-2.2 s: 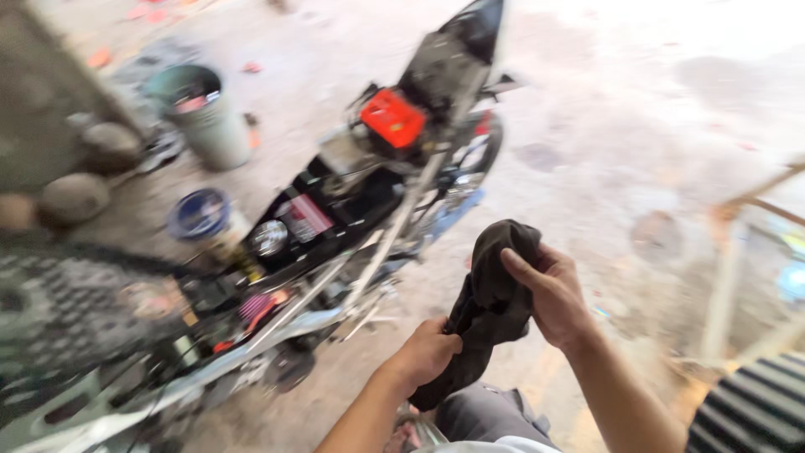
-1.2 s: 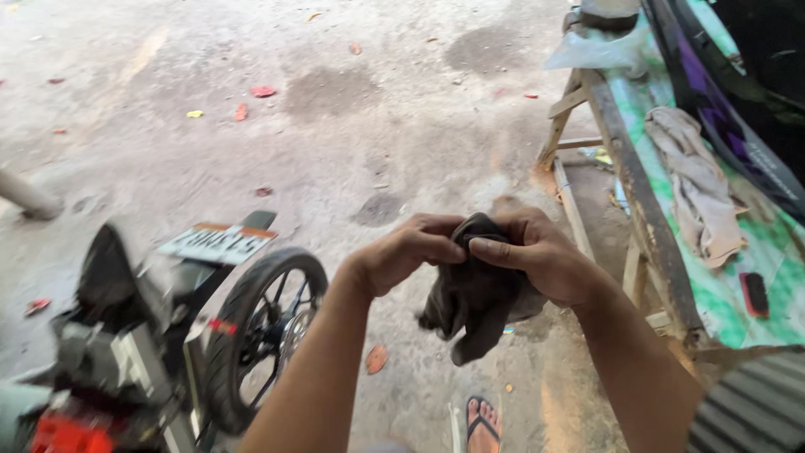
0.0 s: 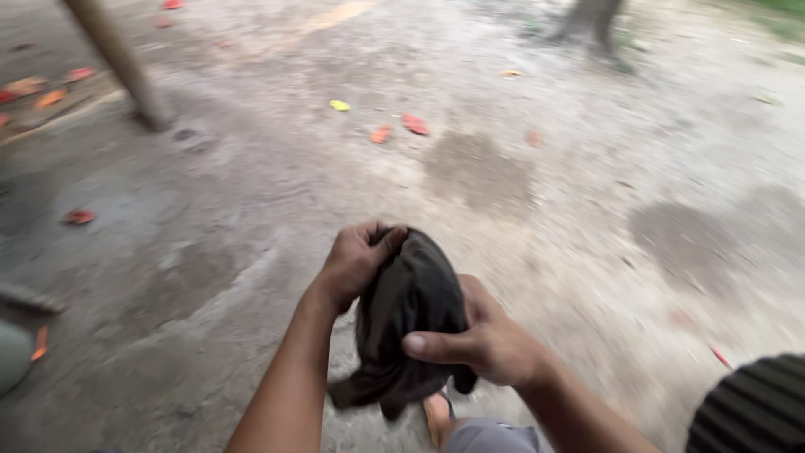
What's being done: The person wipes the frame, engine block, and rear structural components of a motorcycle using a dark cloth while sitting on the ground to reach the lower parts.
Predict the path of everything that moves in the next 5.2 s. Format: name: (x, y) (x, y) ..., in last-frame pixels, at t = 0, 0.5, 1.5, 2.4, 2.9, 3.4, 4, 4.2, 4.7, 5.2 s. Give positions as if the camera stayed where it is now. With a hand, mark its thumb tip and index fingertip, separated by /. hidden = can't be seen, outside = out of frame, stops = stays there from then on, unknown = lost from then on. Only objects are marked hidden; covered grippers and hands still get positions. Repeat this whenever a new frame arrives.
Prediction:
dark cloth: (409, 315) (179, 303) (0, 149) outside outside outside outside outside outside outside
left hand: (402, 233)/(403, 244) (237, 302)/(265, 293) outside/(28, 137) outside outside outside outside outside outside outside
right hand: (411, 343)/(394, 311) (44, 229)/(62, 236) outside outside outside outside outside outside outside outside

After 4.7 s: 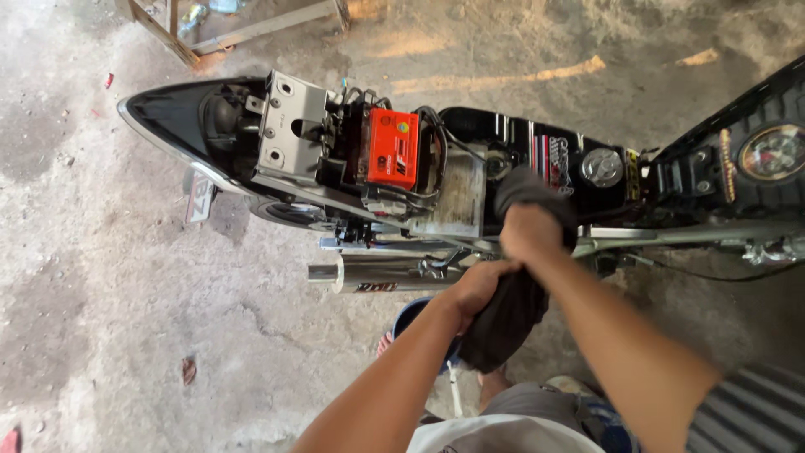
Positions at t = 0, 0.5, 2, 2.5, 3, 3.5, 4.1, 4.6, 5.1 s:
dark cloth: (518, 274) (509, 283) (515, 219) (517, 209) (520, 225) (527, 222) (532, 231) (526, 232) (548, 231)
shallow translucent plastic tray: (457, 191) (457, 191) (457, 191) (457, 191) (457, 191) (457, 191) (478, 188) (468, 165) (498, 150)
left hand: (518, 267)/(539, 291) (507, 281)/(524, 302) unknown
right hand: (516, 223)/(517, 227) (502, 237)/(504, 241) (505, 242)/(505, 241) (510, 233)/(510, 232) (514, 254)/(514, 255) (525, 254)/(527, 256) (533, 269)/(538, 272) (527, 260)/(529, 263) (537, 267)/(539, 270)

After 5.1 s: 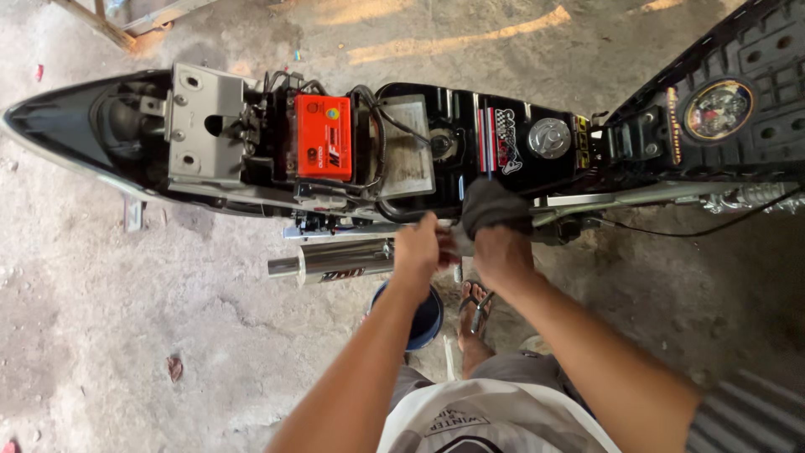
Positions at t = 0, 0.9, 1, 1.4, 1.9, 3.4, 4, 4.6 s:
dark cloth: (493, 209) (535, 154) (528, 147) (518, 156) (512, 172) (500, 205) (476, 231) (438, 237)
left hand: (429, 213)/(448, 234) (457, 239)/(463, 242) (457, 236)/(464, 238) (465, 236)/(472, 240) (456, 251)/(462, 253) (455, 265)/(463, 263) (422, 275)/(432, 275) (343, 307)/(358, 302)
right hand: (484, 248)/(486, 250) (504, 153)/(506, 152) (493, 146)/(498, 142) (485, 177)/(490, 171) (475, 194)/(481, 195) (475, 239)/(478, 238) (437, 256)/(443, 259) (397, 258)/(403, 261)

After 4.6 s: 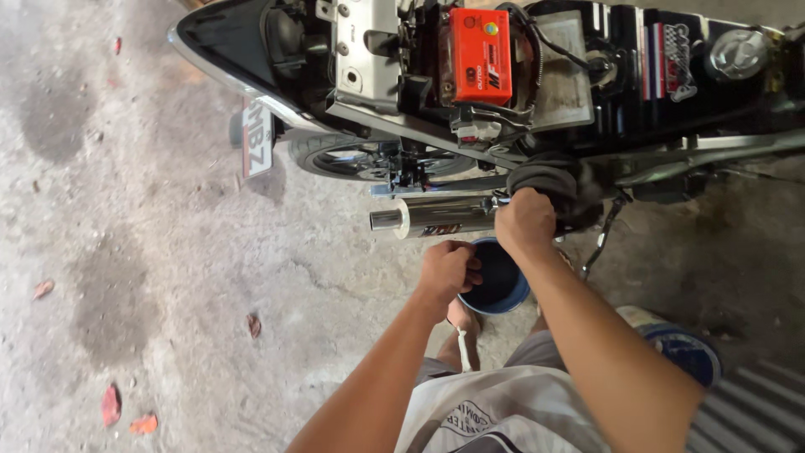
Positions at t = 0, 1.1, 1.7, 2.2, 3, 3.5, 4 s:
dark cloth: (556, 186) (593, 183) (570, 193) (586, 208) (586, 180) (652, 189) (678, 181)
left hand: (465, 252)/(475, 249) (563, 261)/(568, 252) (556, 264)/(559, 261) (539, 262)/(545, 259) (554, 262)/(560, 258) (572, 258)/(577, 256) (596, 248)/(595, 248)
right hand: (510, 208)/(514, 212) (606, 212)/(608, 215) (581, 226)/(581, 226) (598, 240)/(598, 241) (594, 221)/(599, 223) (675, 201)/(679, 205) (698, 195)/(703, 196)

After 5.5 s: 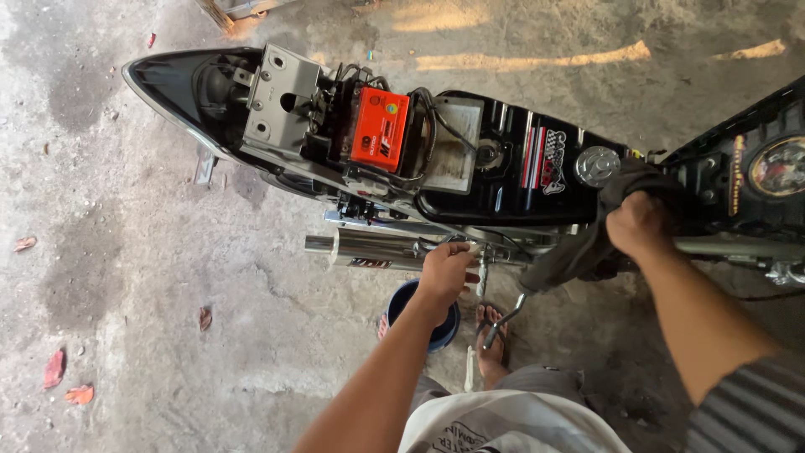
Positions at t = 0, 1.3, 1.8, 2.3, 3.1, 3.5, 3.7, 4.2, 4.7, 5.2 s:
dark cloth: (610, 216) (459, 275) (405, 212) (420, 235) (393, 216) (378, 207) (380, 225) (385, 233) (376, 191) (377, 195)
left hand: (470, 254)/(471, 249) (427, 199)/(453, 195) (393, 257)/(423, 254) (394, 246)/(422, 248) (381, 234)/(401, 244) (375, 227)/(397, 239) (381, 247)/(399, 251) (377, 259)/(399, 258) (365, 219)/(388, 220) (364, 226)/(385, 225)
right hand: (625, 211)/(626, 212) (493, 279)/(484, 271) (419, 104)/(425, 92) (397, 114)/(422, 124) (367, 139)/(392, 144) (329, 142)/(346, 135) (338, 157)/(361, 156) (359, 163)/(380, 167) (341, 132)/(358, 124) (350, 131)/(372, 123)

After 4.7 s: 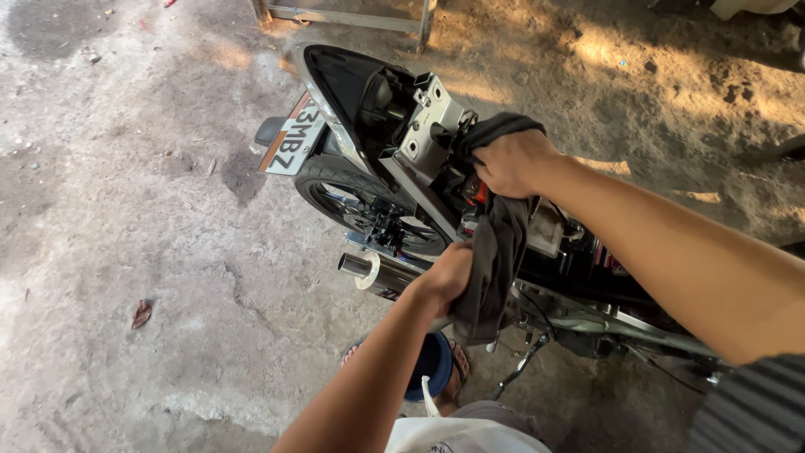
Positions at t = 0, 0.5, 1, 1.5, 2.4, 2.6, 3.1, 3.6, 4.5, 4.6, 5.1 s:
dark cloth: (498, 233) (494, 236) (491, 306) (424, 361) (390, 271) (382, 258) (371, 252) (355, 262) (336, 263) (354, 267) (381, 267)
left hand: (484, 257)/(506, 264) (485, 264)/(502, 268) (478, 328)/(494, 339) (423, 392)/(425, 407) (370, 291)/(370, 310) (355, 273)/(355, 290) (343, 256)/(346, 274) (311, 280)/(316, 293) (315, 276)/(321, 289) (321, 273)/(321, 289) (340, 274)/(341, 291)
right hand: (479, 168)/(486, 165) (478, 169)/(494, 168) (484, 214)/(492, 228) (434, 289)/(443, 283) (448, 200)/(467, 178) (452, 191)/(465, 188) (457, 203)/(464, 190) (441, 208)/(448, 204) (422, 193)/(429, 192) (446, 214)/(454, 213) (468, 211)/(481, 212)

